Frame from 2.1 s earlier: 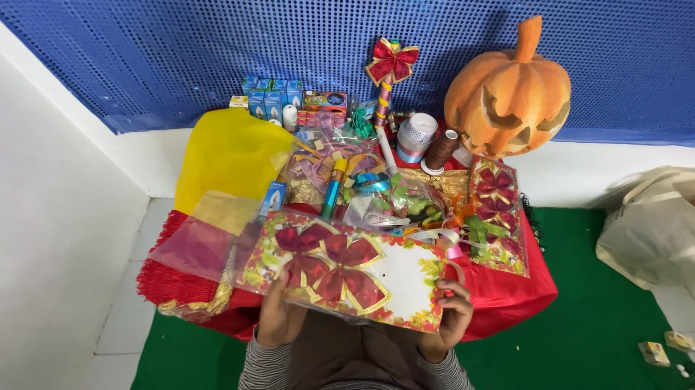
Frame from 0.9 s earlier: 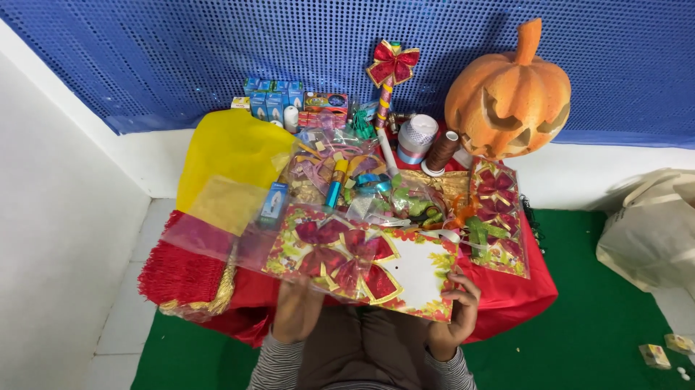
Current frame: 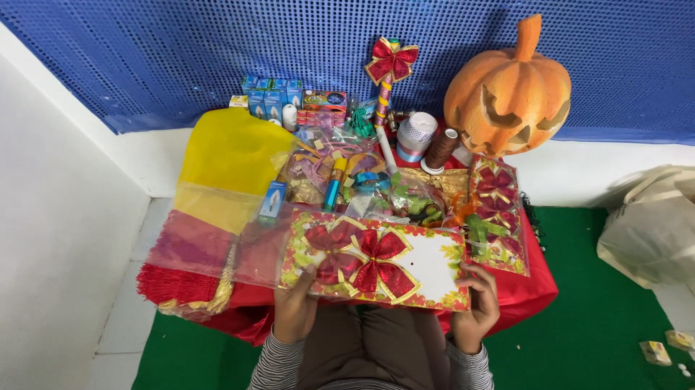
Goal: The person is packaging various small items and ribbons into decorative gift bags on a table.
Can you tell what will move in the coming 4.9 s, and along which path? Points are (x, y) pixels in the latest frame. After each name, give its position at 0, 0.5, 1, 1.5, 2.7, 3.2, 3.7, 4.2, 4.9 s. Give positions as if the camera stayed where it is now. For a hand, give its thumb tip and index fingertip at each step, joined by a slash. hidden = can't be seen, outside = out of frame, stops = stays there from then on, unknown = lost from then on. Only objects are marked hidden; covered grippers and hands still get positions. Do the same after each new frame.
floral bow card in clear plastic sleeve: (375, 259) (375, 259) (370, 254) (364, 252) (359, 260) (363, 264) (359, 262) (349, 265) (357, 270)
left hand: (312, 271)/(293, 237) (311, 273)/(310, 254) (312, 272)/(320, 264) (309, 272)/(308, 261) (320, 283)/(319, 268) (332, 292)/(302, 263) (326, 290)/(313, 272) (315, 290)/(297, 275) (334, 300)/(303, 274)
right hand: (450, 288)/(457, 282) (462, 288)/(452, 280) (466, 283)/(465, 269) (428, 286)/(425, 273) (371, 282)/(370, 259) (373, 259)/(394, 230) (379, 271)/(388, 244) (369, 289)/(373, 255) (381, 274)/(392, 245)

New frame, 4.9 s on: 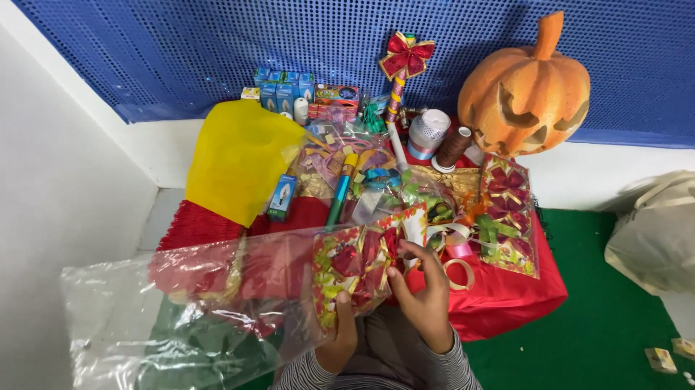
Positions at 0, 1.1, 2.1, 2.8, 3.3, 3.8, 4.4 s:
floral bow card in clear plastic sleeve: (367, 266) (381, 266) (360, 271) (364, 299) (352, 278) (356, 271) (362, 282)
red bow with gold trim: (389, 255) (396, 257) (377, 281) (372, 311) (361, 292) (362, 280) (362, 286)
left hand: (343, 296)/(313, 268) (353, 300)/(321, 277) (309, 268)/(289, 234) (310, 267)/(307, 233) (294, 252)/(299, 226) (324, 265)/(342, 250) (330, 267)/(344, 252)
right hand: (390, 272)/(403, 243) (400, 272)/(421, 245) (394, 285)/(387, 264) (394, 321)/(378, 296) (383, 297)/(375, 267) (378, 288)/(379, 256) (373, 287)/(366, 271)

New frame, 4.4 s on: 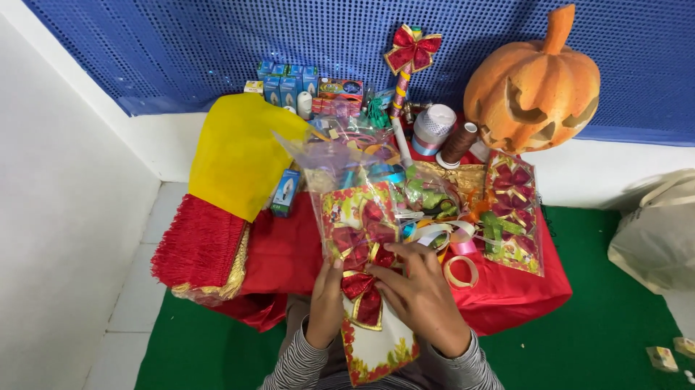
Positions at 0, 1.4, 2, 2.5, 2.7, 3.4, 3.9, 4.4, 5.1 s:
floral bow card in clear plastic sleeve: (367, 280) (364, 284) (364, 271) (372, 276) (369, 280) (375, 261) (375, 264) (375, 250) (367, 308)
red bow with gold trim: (367, 284) (368, 278) (366, 286) (372, 280) (376, 280) (382, 277) (388, 270) (369, 300) (381, 311)
left hand: (335, 264)/(348, 249) (342, 256)/(350, 260) (341, 264)/(345, 253) (352, 261)/(354, 249) (361, 261)/(354, 245) (358, 265)/(358, 261) (361, 261)/(360, 252) (349, 275)/(335, 248) (365, 350)/(367, 335)
right hand: (378, 285)/(372, 268) (380, 276)/(374, 267) (374, 289)/(375, 263) (386, 281)/(385, 266) (387, 280)/(382, 267) (392, 279)/(389, 263) (394, 271)/(383, 262) (381, 290)/(386, 278) (392, 312)/(402, 305)

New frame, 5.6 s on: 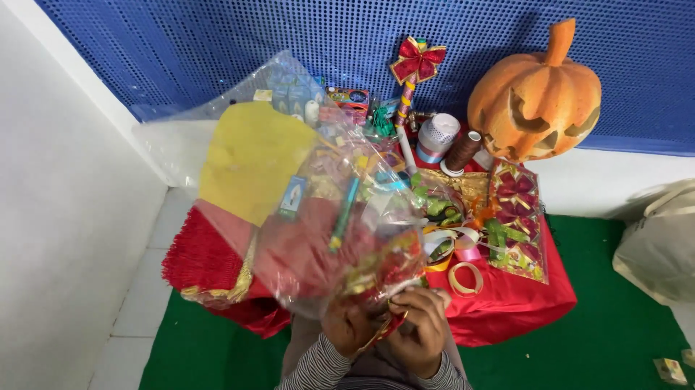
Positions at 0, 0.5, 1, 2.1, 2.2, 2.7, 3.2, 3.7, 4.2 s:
floral bow card in clear plastic sleeve: (378, 280) (356, 259) (360, 259) (439, 267) (434, 268) (421, 260) (416, 256) (488, 249) (519, 242)
red bow with gold trim: (391, 323) (426, 305) (428, 322) (491, 327) (488, 328) (472, 319) (464, 314) (514, 313) (550, 292)
left hand: (359, 304)/(368, 290) (330, 277)/(336, 261) (326, 266)/(337, 257) (409, 249)/(406, 226) (394, 240)/(405, 221) (399, 242)/(395, 255) (412, 270)/(416, 267) (447, 299)/(447, 276) (435, 312)/(443, 294)
right hand: (380, 317)/(395, 309) (409, 301)/(417, 292) (419, 329)/(418, 318) (486, 330)/(486, 316) (480, 330)/(481, 317) (472, 327)/(470, 309) (463, 324)/(464, 307) (517, 315)/(520, 305) (557, 295)/(555, 293)

